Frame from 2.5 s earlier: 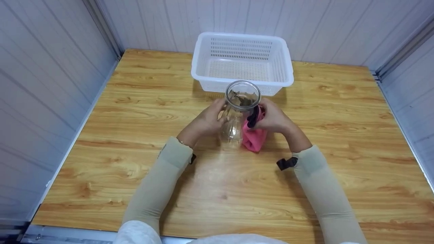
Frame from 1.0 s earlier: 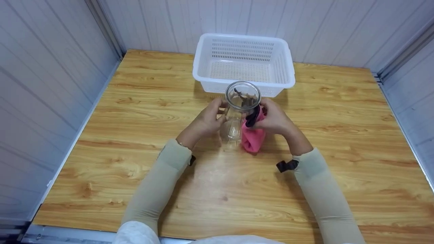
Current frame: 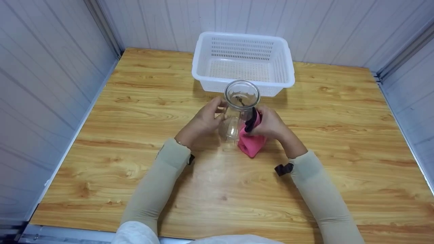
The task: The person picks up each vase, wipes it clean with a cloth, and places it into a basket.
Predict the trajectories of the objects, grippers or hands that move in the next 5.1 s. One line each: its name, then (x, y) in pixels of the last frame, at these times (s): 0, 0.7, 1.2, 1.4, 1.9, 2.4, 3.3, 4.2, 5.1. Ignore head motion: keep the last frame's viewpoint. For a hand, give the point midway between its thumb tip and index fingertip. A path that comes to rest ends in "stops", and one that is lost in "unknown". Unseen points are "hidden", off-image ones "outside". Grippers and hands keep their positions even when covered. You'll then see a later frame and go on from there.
pink cloth with black trim: (252, 136) (251, 132) (253, 126) (254, 127) (255, 133) (254, 126) (255, 134) (262, 132) (274, 137)
left hand: (226, 109) (230, 113) (229, 112) (229, 111) (229, 111) (229, 110) (229, 111) (230, 111) (234, 115)
right hand: (245, 125) (246, 117) (247, 109) (247, 112) (245, 121) (248, 112) (245, 119) (265, 121) (267, 113)

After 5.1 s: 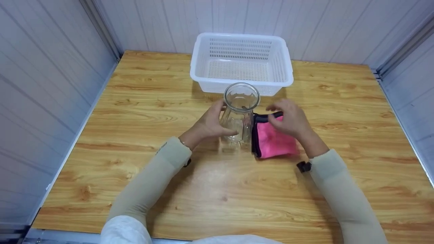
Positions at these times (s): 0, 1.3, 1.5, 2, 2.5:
clear glass vase: (238, 118) (236, 112) (236, 108) (234, 82) (234, 53)
left hand: (233, 115) (232, 112) (230, 108) (229, 85) (229, 55)
right hand: (266, 113) (257, 82) stops

